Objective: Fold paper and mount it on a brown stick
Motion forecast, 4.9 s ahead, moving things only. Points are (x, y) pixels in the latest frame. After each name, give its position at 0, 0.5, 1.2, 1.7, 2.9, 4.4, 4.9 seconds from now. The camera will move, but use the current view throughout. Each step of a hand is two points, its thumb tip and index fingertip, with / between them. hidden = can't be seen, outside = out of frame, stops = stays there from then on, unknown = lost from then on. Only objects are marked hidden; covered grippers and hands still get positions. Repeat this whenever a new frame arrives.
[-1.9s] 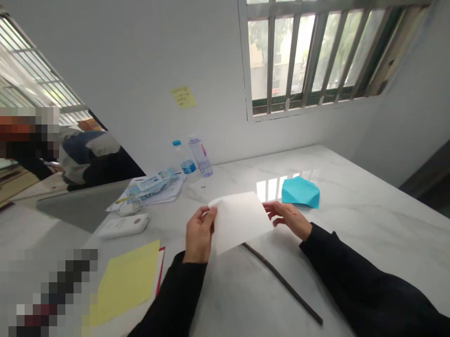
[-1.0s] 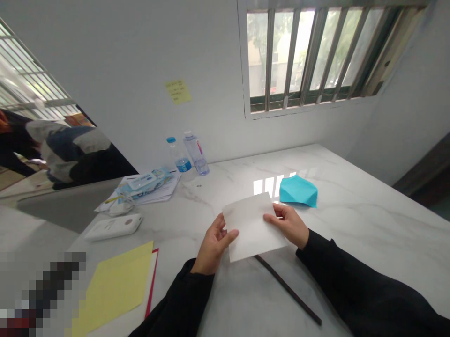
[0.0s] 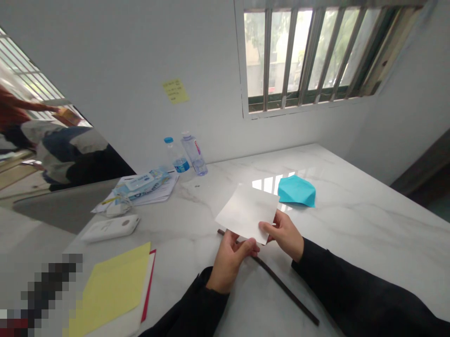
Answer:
white square paper: (249, 213) (254, 235) (248, 231) (245, 230) (240, 248) (250, 240) (251, 246)
left hand: (253, 236)/(246, 224) (237, 248)/(243, 241) (235, 225)/(227, 208) (232, 224)/(228, 213) (245, 234)/(247, 221) (223, 216)/(237, 207) (239, 227)/(255, 215)

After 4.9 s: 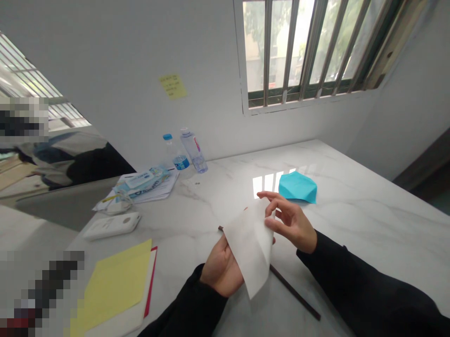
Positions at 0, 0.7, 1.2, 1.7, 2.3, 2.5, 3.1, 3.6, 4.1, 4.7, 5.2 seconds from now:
left hand: (239, 224)/(255, 212) (243, 223)/(245, 214) (253, 229)/(247, 215) (254, 232)/(250, 218) (254, 232)/(253, 224) (251, 230)/(252, 223) (239, 224)/(246, 218) (249, 230)/(250, 217) (249, 229)/(250, 219) (247, 227)/(249, 222) (246, 226)/(250, 224)
right hand: (265, 222)/(269, 221) (256, 229)/(258, 200) (254, 231)/(256, 201) (253, 230)/(256, 201) (255, 231)/(254, 208) (254, 236)/(253, 219) (256, 236)/(251, 221) (257, 236)/(251, 219) (258, 237)/(252, 218) (251, 238)/(249, 224) (250, 235)/(252, 235)

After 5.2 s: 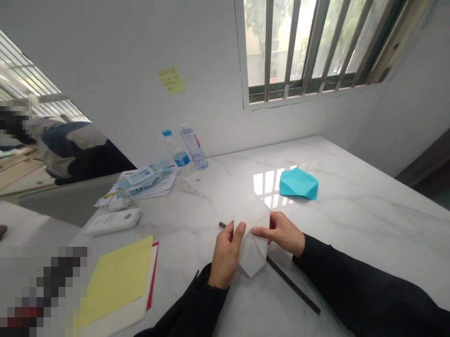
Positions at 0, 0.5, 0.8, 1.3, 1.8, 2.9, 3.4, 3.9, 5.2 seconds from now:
white square paper: (252, 238) (254, 234) (253, 235) (257, 238) (257, 236) (257, 235) (257, 237) (256, 239) (262, 218)
left hand: (246, 221)/(251, 220) (252, 224)/(254, 221) (250, 222)/(253, 217) (250, 223)/(253, 215) (250, 224)/(253, 218) (255, 229)/(257, 226) (257, 228)/(260, 228) (253, 226)/(258, 227) (258, 240)/(260, 239)
right hand: (250, 231)/(253, 230) (251, 226)/(259, 231) (250, 235)/(254, 234) (249, 234)/(252, 235) (249, 242)/(247, 233) (255, 247)/(250, 235) (253, 241)/(252, 236) (253, 236)/(253, 235) (258, 215)/(255, 213)

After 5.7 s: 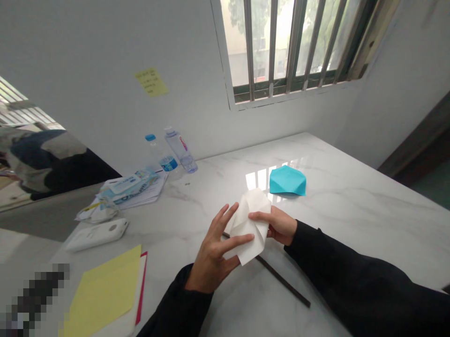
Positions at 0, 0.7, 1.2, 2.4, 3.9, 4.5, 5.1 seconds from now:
white square paper: (250, 226) (252, 220) (252, 220) (248, 224) (230, 237) (230, 283) (251, 256)
brown stick: (264, 263) (264, 263) (264, 263) (264, 263) (264, 263) (290, 242) (276, 214)
left hand: (246, 250)/(254, 242) (250, 253)/(253, 248) (243, 247)/(249, 246) (246, 233)/(237, 224) (214, 228)/(210, 220) (212, 260)/(200, 234) (239, 253)/(240, 245)

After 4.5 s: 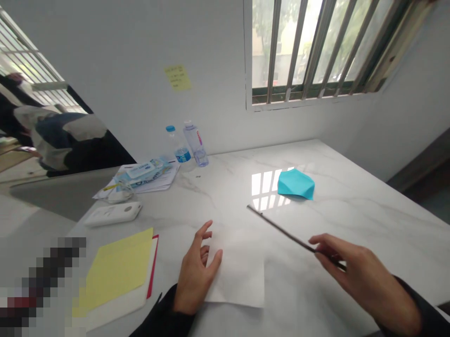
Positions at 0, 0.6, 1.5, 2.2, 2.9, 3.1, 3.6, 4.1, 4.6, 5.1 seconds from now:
white square paper: (236, 270) (257, 248) (256, 255) (256, 248) (256, 249) (256, 248) (256, 248) (258, 250) (258, 252) (253, 252)
brown stick: (297, 240) (283, 213) (291, 214) stops
left hand: (221, 247)/(211, 222) (246, 244)/(247, 237) (246, 278)/(252, 265) (255, 265)/(256, 272) (250, 250)/(252, 251) (249, 249)/(252, 239) (249, 249)/(255, 238) (247, 251)/(255, 242) stops
right hand: (314, 256)/(306, 247) (287, 217)/(284, 215) (264, 231)/(254, 233) (265, 235)/(259, 235) (261, 248)/(259, 240) (260, 251)/(259, 241) (259, 248)/(253, 236) (262, 237)/(253, 239) (264, 240)/(255, 239) (262, 255)/(254, 257)

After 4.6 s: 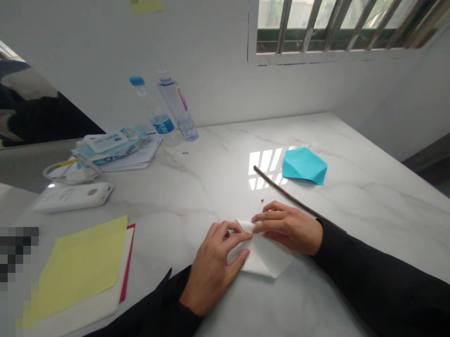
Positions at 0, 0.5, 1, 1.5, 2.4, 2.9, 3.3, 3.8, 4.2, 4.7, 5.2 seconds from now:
white square paper: (257, 249) (251, 249) (246, 248) (248, 248) (249, 250) (250, 253) (250, 245) (246, 243) (248, 235) (246, 236) (237, 238)
left hand: (245, 249)/(254, 238) (244, 250)/(254, 240) (225, 235)/(218, 216) (228, 261)/(209, 231) (227, 252)/(229, 239) (239, 257)/(245, 250) (230, 244)/(223, 220) (229, 227)/(210, 197) (230, 237)/(212, 201) (215, 247)/(202, 222) (209, 238)/(199, 219)
right hand: (264, 234)/(253, 233) (263, 255)/(252, 255) (262, 258)/(256, 258) (262, 257)/(257, 258) (266, 259)/(258, 260) (266, 265)/(258, 263) (268, 240)/(250, 219) (265, 220)/(261, 209) (269, 218)/(266, 207) (268, 221)/(266, 205) (273, 235)/(258, 224)

